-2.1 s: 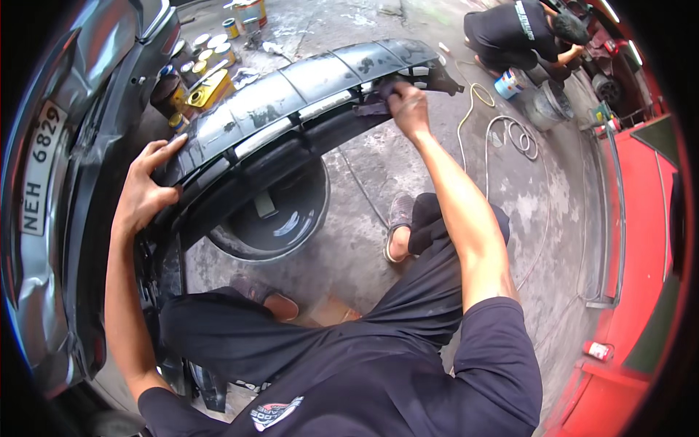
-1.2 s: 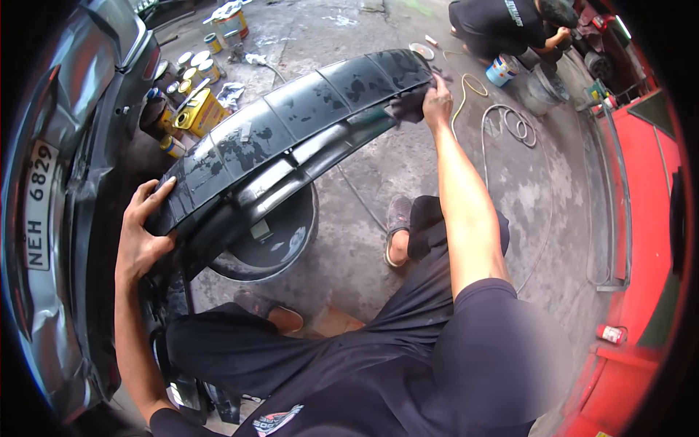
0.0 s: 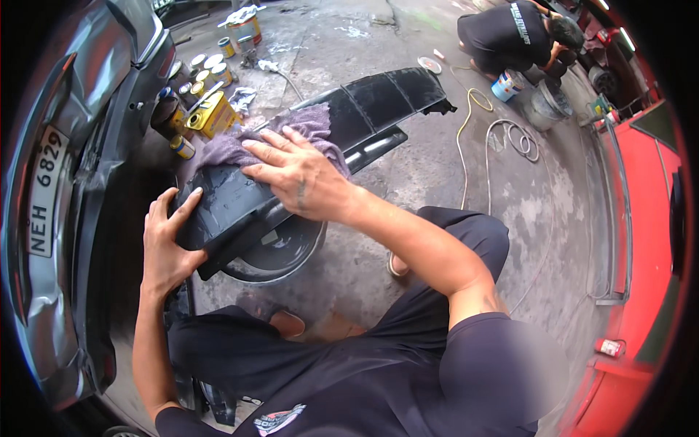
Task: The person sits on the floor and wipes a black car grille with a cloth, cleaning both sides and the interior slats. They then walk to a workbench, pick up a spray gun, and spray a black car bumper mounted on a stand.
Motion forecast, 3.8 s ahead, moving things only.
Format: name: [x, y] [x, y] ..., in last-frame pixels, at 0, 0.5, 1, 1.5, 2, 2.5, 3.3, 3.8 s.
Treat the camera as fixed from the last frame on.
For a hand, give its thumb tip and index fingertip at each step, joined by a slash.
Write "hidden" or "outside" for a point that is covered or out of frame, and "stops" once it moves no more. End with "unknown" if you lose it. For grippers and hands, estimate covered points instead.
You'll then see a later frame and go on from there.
black car grille: [317, 140] [294, 162] [278, 162] [265, 174] [284, 166] [276, 170] [288, 162] [274, 164]
purple cloth: [278, 140] [424, 68] [223, 192] [176, 176] [217, 198] [237, 182] [442, 105] [366, 141]
left hand: [197, 248]/[197, 189] [201, 249]/[199, 186] [202, 234]/[172, 164] [201, 230]/[146, 180] [176, 229]/[152, 199] [176, 229]/[158, 200] [172, 223]/[158, 215] [171, 211]/[156, 202]
right hand: [274, 174]/[248, 170] [425, 84]/[417, 69] [219, 236]/[192, 228] [193, 215]/[171, 201] [215, 186]/[187, 167] [261, 172]/[228, 157] [458, 89]/[453, 74] [328, 155]/[329, 156]

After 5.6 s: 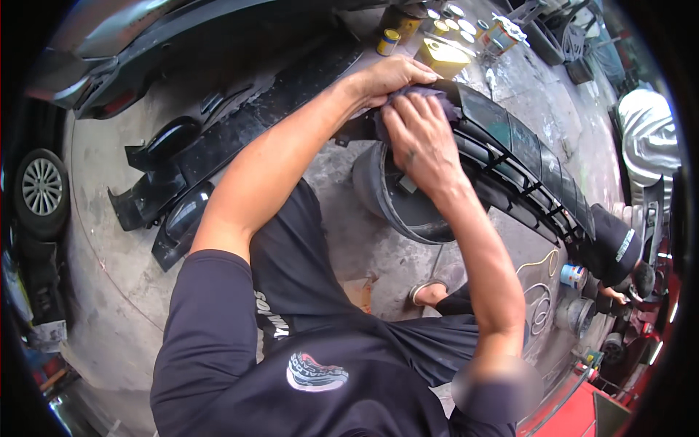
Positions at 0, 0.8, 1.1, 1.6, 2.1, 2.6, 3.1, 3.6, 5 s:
black car grille: [486, 153] [491, 152] [495, 156] [499, 155] [490, 151] [499, 154] [492, 156] [493, 164] [501, 161]
purple cloth: [415, 105] [407, 107] [398, 126] [429, 107] [418, 123] [437, 99] [512, 184] [497, 202] [552, 230]
left hand: [434, 72]/[441, 83] [446, 75]/[449, 82] [448, 80]/[451, 85] [444, 83]/[449, 88] [438, 81]/[442, 89] [431, 77]/[437, 90] [427, 86]/[428, 94] [403, 65]/[406, 70] [481, 161]/[490, 146]
right hand: [396, 127]/[393, 108] [408, 136]/[396, 119] [371, 163]/[361, 141] [406, 140]/[402, 124] [402, 152]/[392, 138] [424, 127]/[419, 101] [525, 191]/[524, 187] [516, 212]/[515, 204] [555, 234]/[560, 224]

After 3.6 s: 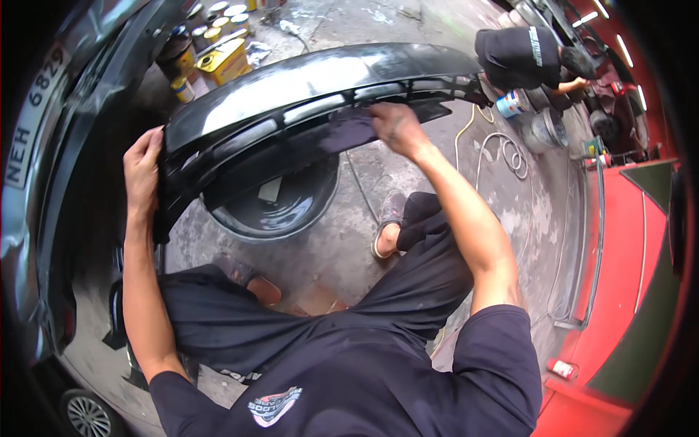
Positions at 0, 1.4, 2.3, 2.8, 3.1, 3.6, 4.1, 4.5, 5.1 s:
black car grille: [306, 109] [308, 100] [313, 118] [304, 113] [313, 113] [288, 118] [284, 111] [284, 130] [288, 126]
purple cloth: [352, 129] [435, 96] [425, 122] [466, 83] [320, 89] [418, 74] [409, 68] [355, 108] [371, 98]
left hand: [159, 132]/[170, 128] [277, 127]/[271, 108] [250, 159]/[246, 142] [235, 118]/[224, 97] [241, 105]/[234, 95] [244, 83]/[242, 94] [247, 85]/[235, 84] [245, 148]/[256, 88] [244, 141]/[259, 87]
right hand: [376, 120]/[371, 113] [442, 97]/[438, 85] [449, 119]/[447, 113] [459, 108]/[460, 96] [288, 126]/[286, 122] [384, 75]/[381, 66] [426, 88]/[420, 71] [337, 122]/[341, 108] [364, 105]/[363, 94]

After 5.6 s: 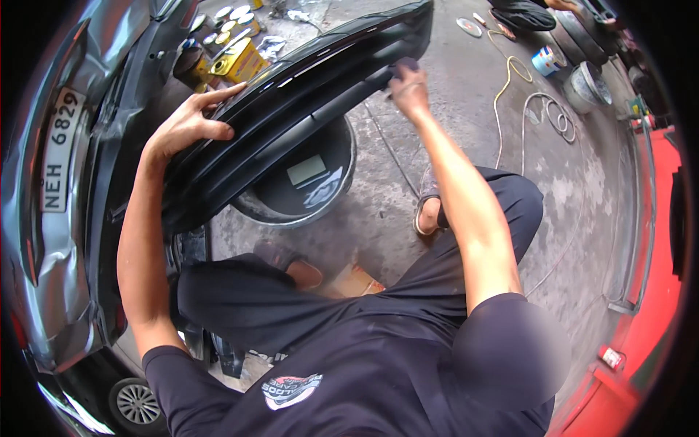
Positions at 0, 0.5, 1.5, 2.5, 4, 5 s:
black car grille: [286, 109] [304, 101] [279, 127] [297, 109] [290, 127] [286, 122]
purple cloth: [402, 70] [425, 59] [379, 94] [400, 117] [468, 72] [446, 41]
left hand: [225, 134]/[245, 87] [220, 140]/[246, 92] [227, 129]/[243, 98] [285, 156]/[309, 115] [293, 172]/[301, 154] [283, 177]/[290, 153]
right hand: [404, 76]/[401, 64] [425, 73]/[414, 58] [391, 117]/[370, 100] [407, 106]/[397, 88] [458, 67]/[464, 68] [451, 49]/[450, 46]

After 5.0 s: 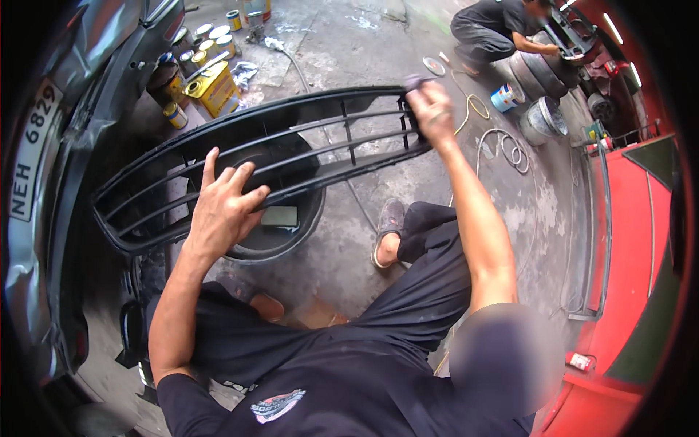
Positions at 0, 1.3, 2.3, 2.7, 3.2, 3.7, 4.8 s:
black car grille: [262, 158] [214, 165] [206, 183] [211, 166] [208, 167] [226, 164] [219, 160]
purple cloth: [416, 85] [195, 142] [121, 176] [138, 158] [144, 150] [133, 173] [142, 205]
left hand: [255, 213]/[265, 191] [257, 209]/[255, 192] [119, 195]/[135, 167] [119, 185]/[131, 164] [112, 189]/[126, 165] [121, 180]/[137, 154] [115, 190]/[136, 163]
right hand: [420, 94]/[419, 90] [206, 141]/[196, 136] [134, 181]/[134, 182] [158, 154]/[157, 161] [160, 146]/[152, 151] [161, 178]/[158, 183] [161, 221]/[155, 217]

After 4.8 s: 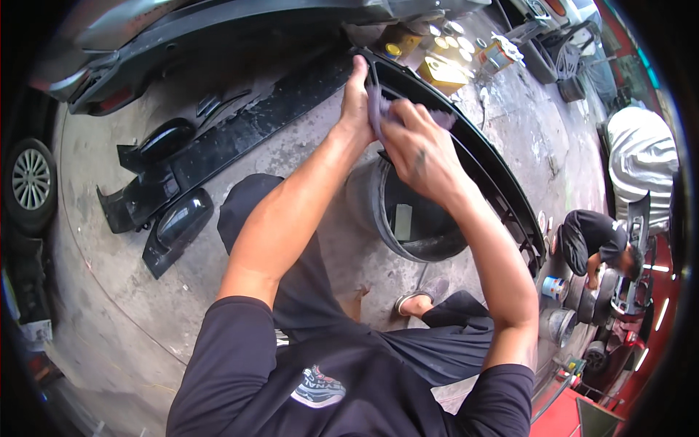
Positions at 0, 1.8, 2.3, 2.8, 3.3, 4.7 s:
black car grille: [459, 164] [453, 179] [442, 181] [434, 179] [466, 196] [387, 216]
purple cloth: [393, 113] [455, 175] [530, 289] [532, 241] [534, 269] [503, 250]
left hand: [356, 59]/[396, 72] [360, 69]/[366, 69] [347, 67]/[352, 68] [332, 59]/[339, 59] [331, 66]/[338, 64] [314, 52]/[318, 58]
right hand: [393, 143]/[389, 132] [435, 215]/[437, 191] [531, 296]/[538, 284] [523, 254]/[529, 242] [535, 278]/[538, 268] [491, 267]/[499, 249]

